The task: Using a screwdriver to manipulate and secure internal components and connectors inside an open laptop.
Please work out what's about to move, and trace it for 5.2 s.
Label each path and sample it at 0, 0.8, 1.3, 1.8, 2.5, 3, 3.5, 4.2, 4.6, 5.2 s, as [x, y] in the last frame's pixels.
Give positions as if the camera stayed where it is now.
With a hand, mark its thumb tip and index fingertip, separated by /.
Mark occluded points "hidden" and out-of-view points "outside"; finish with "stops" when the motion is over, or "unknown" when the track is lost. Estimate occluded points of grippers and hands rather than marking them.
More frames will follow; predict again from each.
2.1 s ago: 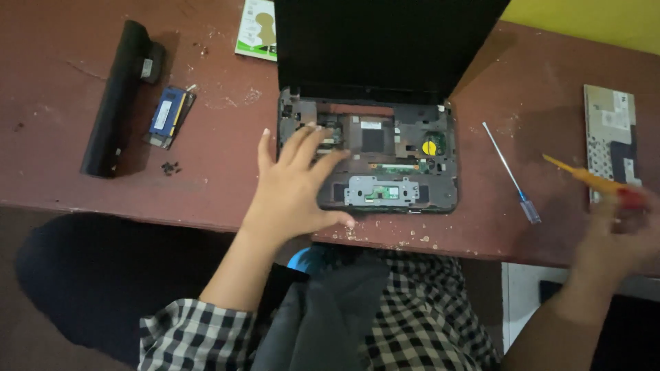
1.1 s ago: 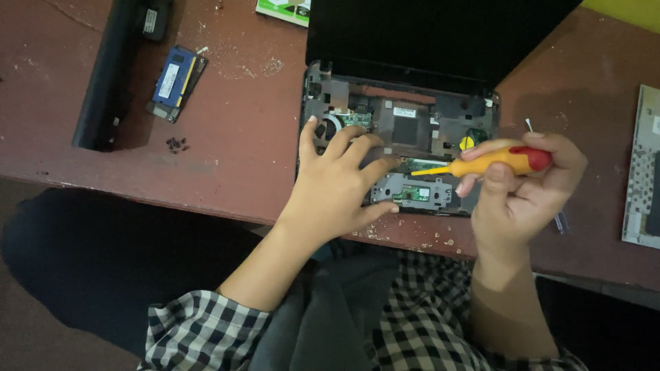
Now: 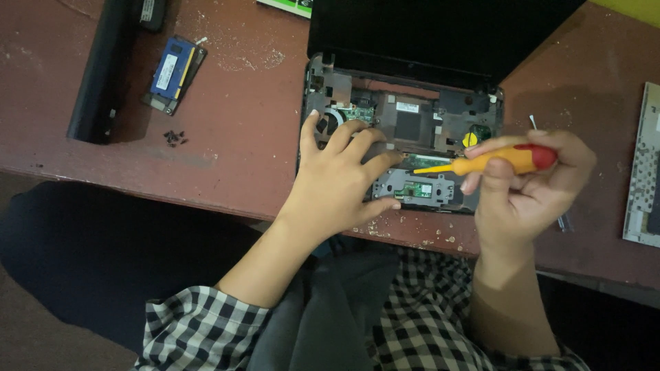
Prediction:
yellow screwdriver with red cap: [495, 161] [468, 157] [473, 153] [468, 158] [478, 154] [476, 157] [480, 152] [480, 151] [479, 153] [479, 145]
left hand: [394, 204]/[396, 155] [393, 204]/[394, 157] [394, 204]/[393, 157] [393, 204]/[395, 156] [392, 206]/[396, 167] [393, 206]/[393, 171] [392, 205]/[393, 170] [393, 205]/[394, 162] stops
right hand: [499, 155]/[528, 137] [471, 160]/[482, 137] [494, 148]/[490, 124] [485, 158]/[487, 141] [507, 154]/[502, 130] [483, 146]/[497, 139] [510, 148]/[511, 124] [508, 150]/[513, 127] [504, 149]/[517, 129] [497, 141]/[517, 115]

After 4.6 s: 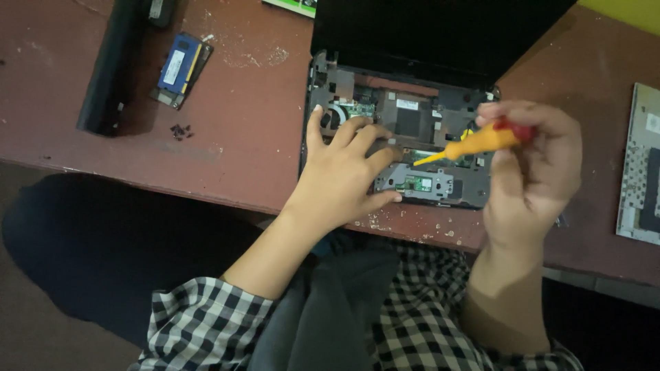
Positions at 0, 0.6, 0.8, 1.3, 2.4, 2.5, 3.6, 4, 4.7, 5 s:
yellow screwdriver with red cap: [478, 142] [479, 136] [500, 138] [524, 146] [582, 159] [585, 157] [538, 151] stops
tiny black screw: hidden hidden [415, 161] hidden hidden hidden [218, 105] stops
left hand: [395, 198]/[395, 154] [393, 199]/[395, 155] [403, 200]/[399, 149] [387, 165]/[378, 153] [202, 105]/[207, 97] [203, 101]/[205, 97] [389, 180]/[381, 132] stops
right hand: [503, 139]/[515, 118] [496, 132]/[514, 106] [526, 135]/[547, 115] [558, 143]/[579, 127] [615, 166]/[622, 146] [615, 169]/[628, 142] [555, 146]/[593, 130] [558, 145]/[596, 128] [555, 139]/[593, 123] [559, 142]/[596, 124]

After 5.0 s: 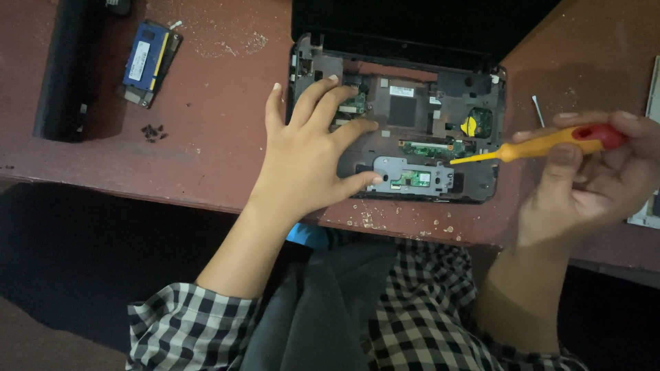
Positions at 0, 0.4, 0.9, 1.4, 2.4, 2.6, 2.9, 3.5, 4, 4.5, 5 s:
yellow screwdriver with red cap: [543, 145] [530, 150] [527, 162] [531, 163] [536, 168] [551, 163] [533, 150] [525, 157] [536, 147] [554, 156] [544, 153]
right hand: [571, 139]/[615, 119] [512, 147]/[589, 123] [538, 166]/[547, 166] [587, 147]/[547, 130] [546, 148]/[553, 147] [578, 159]/[572, 136] [558, 143]/[572, 113] [528, 146]/[550, 144] [560, 145]/[579, 114] [585, 161]/[591, 128] [557, 148]/[579, 134]

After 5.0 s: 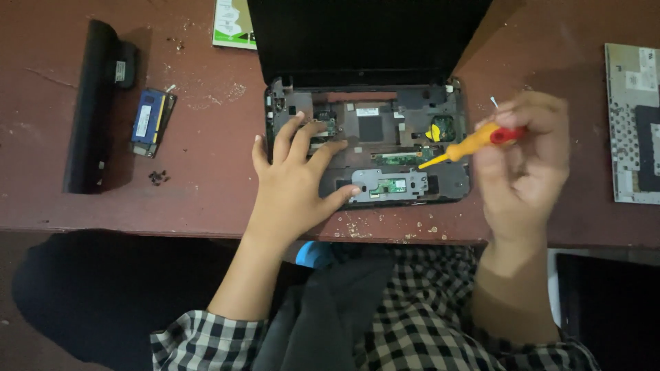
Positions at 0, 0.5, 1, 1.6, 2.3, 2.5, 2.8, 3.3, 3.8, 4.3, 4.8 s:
yellow screwdriver with red cap: [474, 143] [472, 145] [509, 141] [488, 152] [563, 154] [556, 154] [503, 152] [407, 157] [402, 156] [356, 185] [378, 176]
left hand: [358, 189]/[342, 146] [360, 188]/[341, 145] [364, 185]/[349, 142] [326, 175]/[317, 174] [181, 150]/[180, 141] [179, 152]/[181, 142] [227, 129]/[211, 109] [348, 214]/[348, 156] stops
right hand: [484, 138]/[497, 123] [472, 135]/[488, 121] [541, 136]/[562, 112] [520, 149]/[540, 123] [604, 159]/[609, 133] [596, 152]/[601, 137] [536, 147]/[553, 130] [423, 160]/[443, 128] [419, 159]/[436, 129] [359, 193]/[353, 175] [403, 171]/[386, 155]

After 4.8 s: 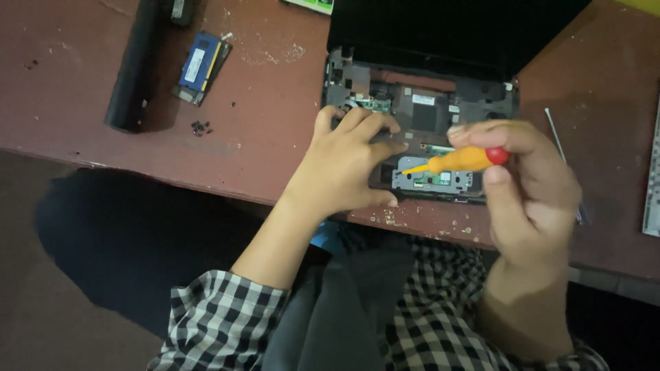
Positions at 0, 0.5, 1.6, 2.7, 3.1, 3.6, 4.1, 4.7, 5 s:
yellow screwdriver with red cap: [459, 160] [459, 155] [464, 153] [470, 154] [467, 155] [457, 162] [499, 154] [554, 149] [585, 160]
left hand: [389, 203]/[400, 145] [388, 204]/[400, 144] [389, 202]/[401, 142] [390, 202]/[401, 143] [390, 203]/[402, 143] [391, 204]/[402, 143] [402, 188]/[403, 163] [224, 100]/[230, 85] [219, 105]/[208, 97]
right hand: [491, 159]/[472, 139] [458, 157]/[476, 145] [476, 167]/[496, 137] [493, 155]/[496, 140] [470, 162]/[497, 139] [456, 166]/[481, 158] [526, 156]/[564, 135] [588, 157]/[634, 132] [620, 167]/[657, 140]

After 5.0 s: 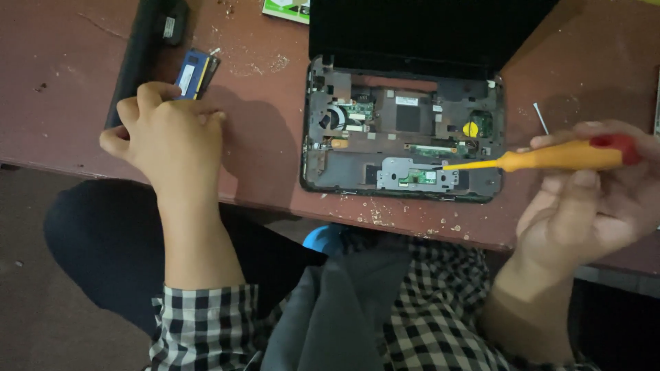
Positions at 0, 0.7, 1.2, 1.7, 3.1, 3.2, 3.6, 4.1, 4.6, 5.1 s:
yellow screwdriver with red cap: [552, 158] [575, 158] [544, 167] [539, 162] [540, 162] [540, 166] [536, 173] [518, 172] [530, 170] [535, 162]
left hand: [210, 119]/[199, 112] [226, 110]/[231, 97] [402, 193]/[399, 138] stops
right hand: [585, 163]/[618, 136] [601, 155]/[622, 137] [555, 165]/[601, 148] [553, 157]/[592, 138] [549, 160]/[596, 137] [546, 157]/[590, 140] [519, 151]/[581, 154] [517, 174]/[531, 163] [559, 164]/[555, 158] [558, 155]/[568, 136]

